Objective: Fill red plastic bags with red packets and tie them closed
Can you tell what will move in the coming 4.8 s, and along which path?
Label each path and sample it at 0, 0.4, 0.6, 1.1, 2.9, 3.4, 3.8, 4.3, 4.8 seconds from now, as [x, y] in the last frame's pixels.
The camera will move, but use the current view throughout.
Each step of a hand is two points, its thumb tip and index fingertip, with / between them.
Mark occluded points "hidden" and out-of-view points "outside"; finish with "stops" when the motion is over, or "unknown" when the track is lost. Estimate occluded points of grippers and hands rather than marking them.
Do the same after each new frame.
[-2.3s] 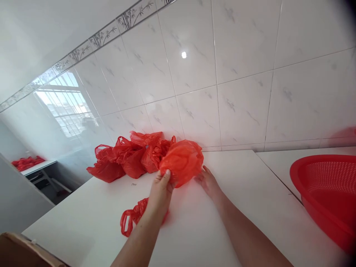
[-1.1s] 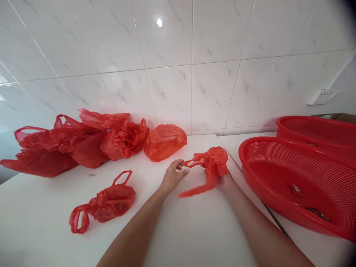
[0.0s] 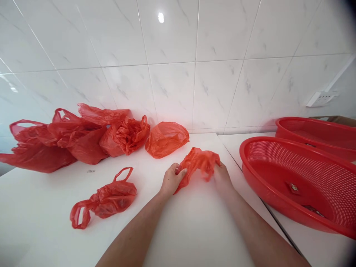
red plastic bag: [199, 162] [205, 167] [198, 159] [206, 159] [191, 171] [191, 188] [194, 188] [195, 186] [192, 180]
left hand: [186, 172]/[182, 172] [184, 178]/[184, 169] [173, 163]/[173, 174] [188, 171]/[188, 181] [162, 151]/[158, 149] [189, 184]/[184, 184] unknown

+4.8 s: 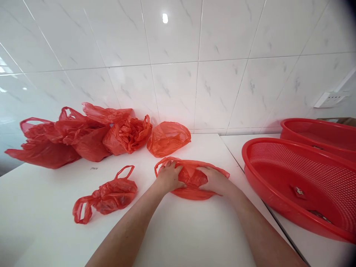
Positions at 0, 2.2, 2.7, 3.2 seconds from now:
small red packet: [299, 192] hidden hidden [291, 186]
left hand: [186, 187]/[184, 170] [163, 162]/[162, 166] stops

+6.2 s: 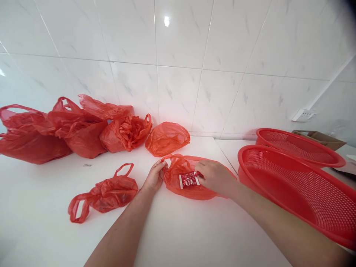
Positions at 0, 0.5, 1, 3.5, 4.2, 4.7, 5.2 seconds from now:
red plastic bag: [192, 179] [196, 178] [189, 175] [191, 163] [194, 172] [196, 173] [197, 174]
small dark red packet: [199, 174] [188, 171] [188, 171] hidden hidden hidden hidden
left hand: [166, 162]/[165, 165] [166, 162]/[166, 165] [172, 165]/[170, 168] [185, 161]/[182, 152] [179, 163]/[181, 159] [177, 160]/[177, 158] [174, 157]/[177, 158]
right hand: [203, 174]/[202, 175] [219, 183]/[228, 170] [207, 172]/[207, 167] [196, 166]/[196, 153] [207, 163]/[200, 161] [213, 161]/[206, 159] [211, 159]/[209, 163]

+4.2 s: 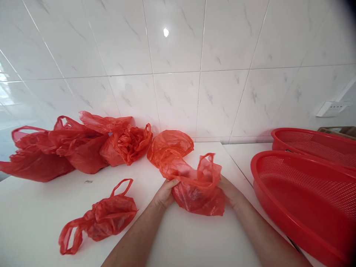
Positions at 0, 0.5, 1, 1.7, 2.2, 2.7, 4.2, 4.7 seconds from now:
red plastic bag: [197, 191] [200, 191] [202, 191] [202, 195] [201, 196] [202, 207] [205, 207] [204, 209]
left hand: [180, 178]/[183, 174] [178, 175]/[178, 172] [175, 170]/[179, 171] [177, 171]/[180, 173] [181, 174]/[180, 179] [179, 171]/[188, 182] [192, 181]/[192, 184] [195, 182]/[193, 184]
right hand: [212, 180]/[205, 175] [220, 176]/[211, 173] [218, 172]/[216, 177] [217, 172]/[220, 179] [212, 175]/[212, 176] [207, 172]/[194, 176] [209, 180]/[202, 177] [198, 188]/[200, 177]

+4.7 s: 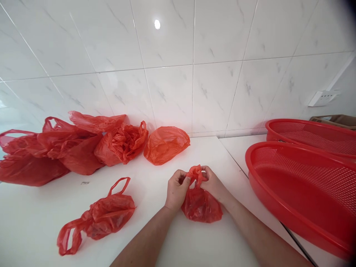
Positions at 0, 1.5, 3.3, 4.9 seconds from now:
red plastic bag: [201, 202] [202, 178] [115, 206] hidden
tied red plastic bag: [107, 216] [107, 216] [112, 230] hidden
left hand: [191, 176]/[189, 179] [178, 175]/[173, 163] [104, 221]/[107, 204] unknown
right hand: [195, 182]/[196, 172] [218, 164]/[216, 162] [200, 177]/[198, 176] [200, 178]/[199, 176]

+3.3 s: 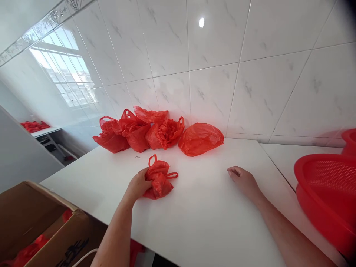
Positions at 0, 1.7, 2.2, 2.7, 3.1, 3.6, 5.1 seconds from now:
red plastic bag: [159, 175] hidden hidden [15, 251] hidden hidden hidden
puffy red plastic bag: [201, 139] [201, 139] [201, 139] [201, 139] [201, 139] [202, 138] [223, 171]
tied red plastic bag: [157, 189] hidden hidden outside hidden hidden hidden

